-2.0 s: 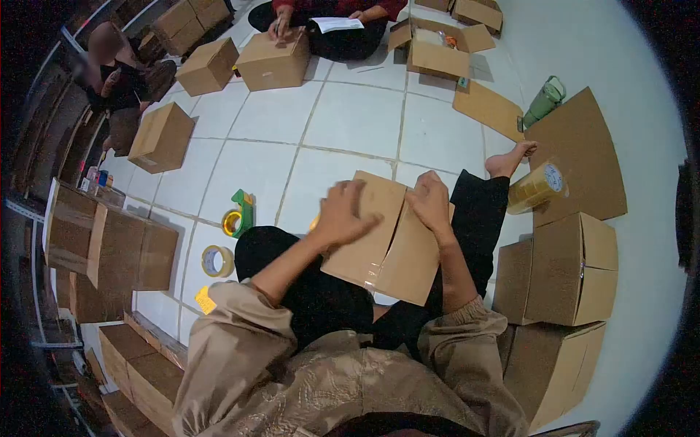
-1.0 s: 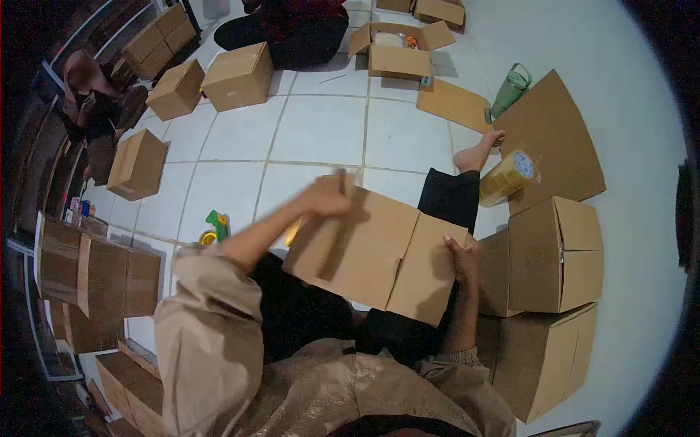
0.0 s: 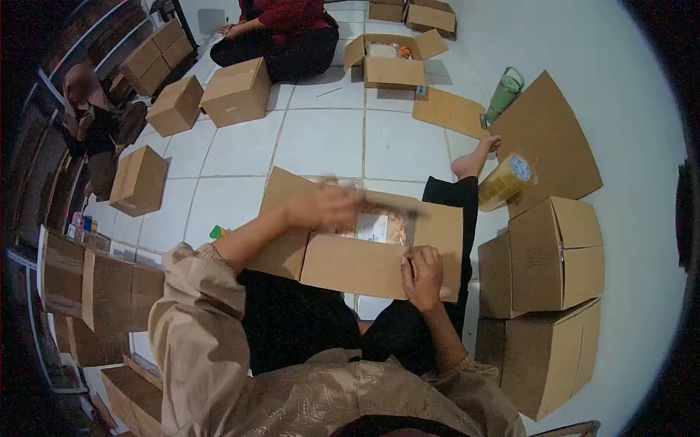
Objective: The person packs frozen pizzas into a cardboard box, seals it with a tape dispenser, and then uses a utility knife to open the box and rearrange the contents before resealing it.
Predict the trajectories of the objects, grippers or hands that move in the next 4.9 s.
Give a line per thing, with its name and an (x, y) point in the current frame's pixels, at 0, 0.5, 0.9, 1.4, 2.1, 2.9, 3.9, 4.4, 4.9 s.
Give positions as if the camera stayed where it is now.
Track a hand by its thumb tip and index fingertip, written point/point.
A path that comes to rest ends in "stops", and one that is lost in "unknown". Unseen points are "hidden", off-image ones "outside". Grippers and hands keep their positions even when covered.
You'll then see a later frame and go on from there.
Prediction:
plastic-wrapped frozen pizza: (370, 226) (370, 226) (360, 258) (422, 349) (423, 344) hidden hidden hidden hidden
plastic-wrapped frozen pizza: hidden hidden hidden (356, 252) (416, 303) (430, 336) hidden hidden hidden
plastic-wrapped frozen pizza: hidden hidden hidden hidden (357, 254) (381, 265) (429, 334) hidden hidden
plastic-wrapped frozen pizza: hidden hidden hidden hidden hidden hidden (364, 249) (434, 345) (430, 338)
left hand: (341, 215)/(360, 213) (352, 186)/(349, 172) (390, 283)/(396, 276) (421, 346)/(436, 341) (434, 333)/(441, 324) (397, 290)/(399, 288) (383, 266)/(389, 266) (420, 304)/(412, 263) (388, 282)/(387, 279)
right hand: (403, 263)/(408, 255) (381, 319)/(384, 315) (362, 345)/(359, 339) (490, 320)/(466, 296) (484, 332)/(468, 314) (480, 333)/(470, 324) (478, 333)/(475, 326) (495, 331)/(480, 317) (490, 333)/(479, 322)

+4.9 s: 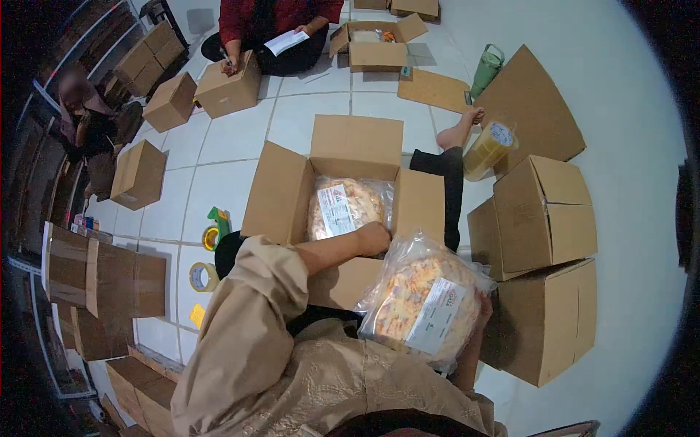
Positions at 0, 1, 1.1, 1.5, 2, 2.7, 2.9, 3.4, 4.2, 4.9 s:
plastic-wrapped frozen pizza: (349, 212) (400, 268) (405, 275) (428, 300) (429, 301) hidden hidden hidden hidden (433, 304)
plastic-wrapped frozen pizza: hidden (351, 213) (351, 212) (351, 214) (353, 214) hidden hidden hidden (428, 306) (373, 235)
plastic-wrapped frozen pizza: hidden hidden hidden hidden hidden (354, 211) (351, 213) (345, 196) (350, 221) hidden
left hand: (378, 248)/(377, 246) (374, 250)/(378, 243) (374, 249)/(378, 246) (370, 246)/(374, 242) (371, 227)/(375, 225) (366, 247)/(376, 245) (374, 251)/(380, 248) (329, 193)/(334, 190) (353, 198)/(330, 189) (335, 185)/(333, 178)

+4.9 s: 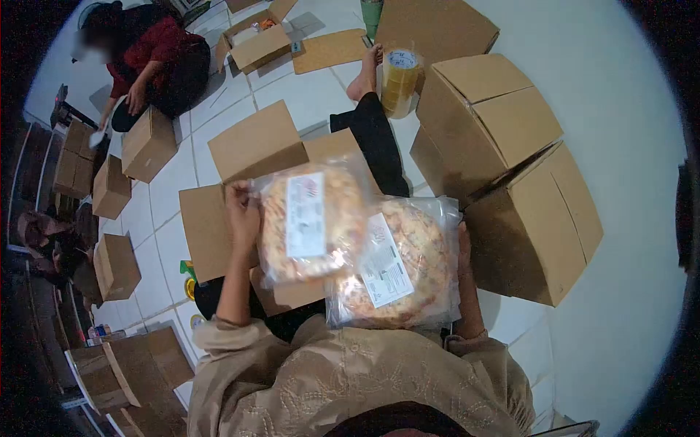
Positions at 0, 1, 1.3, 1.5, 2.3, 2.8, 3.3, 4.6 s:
plastic-wrapped frozen pizza: hidden hidden hidden hidden hidden hidden (394, 256) (276, 207)
plastic-wrapped frozen pizza: hidden hidden hidden hidden (390, 259) (391, 259) (284, 200) hidden
plastic-wrapped frozen pizza: hidden (396, 267) (393, 266) (394, 266) (284, 204) (281, 209) hidden hidden
plastic-wrapped frozen pizza: (396, 263) (301, 214) (286, 211) (284, 212) hidden hidden hidden hidden
left hand: (253, 193)/(250, 187) (245, 198)/(242, 191) (248, 201)/(246, 183) (291, 204)/(289, 194) (244, 193)/(246, 176) (333, 222)/(330, 221) (240, 191)/(236, 179) (296, 160)/(303, 149)
right hand: (463, 221)/(436, 219) (456, 225)/(446, 217) (456, 224)/(444, 219) (458, 225)/(444, 218) (458, 223)/(441, 218) (451, 220)/(434, 216) (445, 221)/(427, 222) (455, 217)/(435, 208)

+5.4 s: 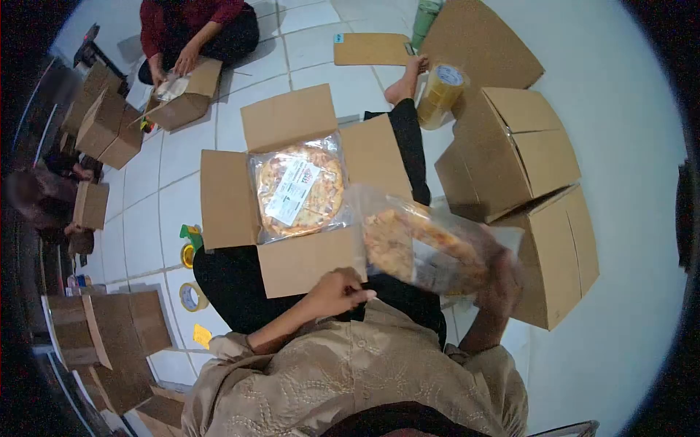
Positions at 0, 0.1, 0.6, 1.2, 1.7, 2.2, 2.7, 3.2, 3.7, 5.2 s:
cardboard box of pizzas: (301, 191) (301, 191) (301, 191) (302, 189) (292, 182) (296, 190) (304, 169) (303, 176) (303, 177) (308, 182)
green and yellow tape dispenser: (190, 245) (190, 245) (190, 245) (190, 245) (190, 245) (190, 245) (190, 245) (191, 237) (231, 184) (294, 168)
plastic-wrapped frozen pizza: (427, 247) (441, 236) (327, 189) (297, 184) (297, 184) hidden hidden hidden hidden hidden
left hand: (366, 290)/(359, 271) (384, 307)/(386, 288) (261, 200)/(264, 201) (262, 169)/(253, 155) (268, 226)/(259, 189) (188, 202)/(199, 191) (283, 171)/(274, 147) (202, 244)/(194, 250) (210, 180)/(219, 196) (290, 156)/(275, 170)
right hand: (509, 253)/(485, 233) (529, 278)/(514, 241) (350, 291)/(353, 257) (349, 185)/(350, 152) (332, 106)/(311, 135) (320, 194)/(302, 175) (355, 153)/(350, 137) (311, 161)/(320, 133) (292, 183)/(287, 157) (339, 146)/(341, 149)

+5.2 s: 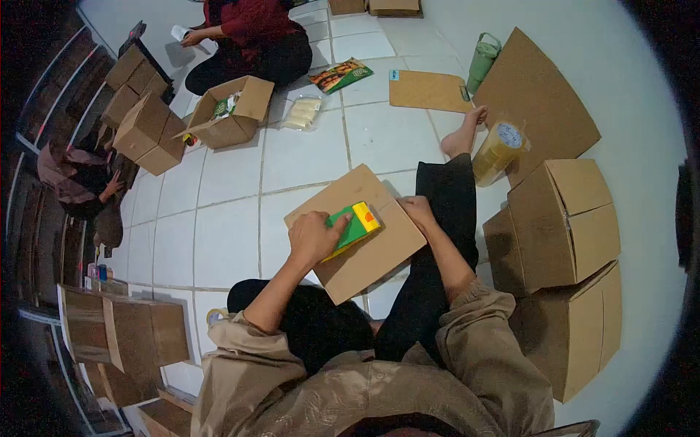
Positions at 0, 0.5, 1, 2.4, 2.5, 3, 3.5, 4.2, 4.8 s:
cardboard box of pizzas: (357, 233) (349, 236) (345, 240) (232, 193) (207, 193) (171, 200) (117, 222) stops
taped cardboard box: (562, 224) (562, 224) (562, 224) (562, 224) (562, 224) (562, 224) (562, 224) (541, 216) (393, 234)
green and yellow tape dispenser: (350, 228) (304, 254) (276, 276) (230, 268) stops
left hand: (348, 217)/(329, 226) (302, 245)/(280, 258) (283, 261)/(259, 264) (242, 202)/(227, 191) (243, 192)/(221, 179) (177, 210)/(171, 212) (240, 236)/(230, 227) (499, 213)/(506, 223) (365, 274)/(407, 275)
right hand: (394, 201)/(394, 203) (376, 210)/(373, 186) (355, 231)/(347, 204) (278, 226)/(280, 179) (255, 226)/(255, 184) (382, 245)/(383, 227) (623, 303)/(632, 293) (592, 201)/(596, 204) (347, 243)/(343, 220)

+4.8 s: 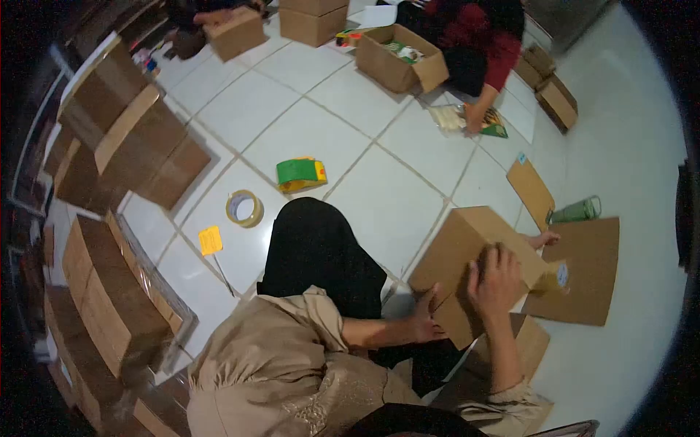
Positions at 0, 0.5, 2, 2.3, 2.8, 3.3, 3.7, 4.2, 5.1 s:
taped cardboard box: (476, 273) (452, 228) (434, 245) (422, 249) (419, 254) (426, 250) (434, 252) stops
orange utility knife: hidden hidden hidden hidden (305, 157) (375, 154) (440, 227) (448, 239) (438, 255)
left hand: (437, 284)/(454, 306) (327, 202)/(330, 192) (301, 195)/(299, 191) (301, 194)/(298, 187) (299, 163)/(301, 156) (380, 159)/(379, 160) (436, 234)/(435, 200) (454, 242)/(450, 242) (431, 264)/(430, 251)
right hand: (480, 262)/(495, 247) (452, 179)/(456, 171) (438, 224)/(456, 210) (439, 204)/(447, 194) (452, 201)/(453, 204) (437, 207)/(442, 204) (439, 245)/(442, 236) (442, 257)/(446, 251) (450, 251)/(447, 251)

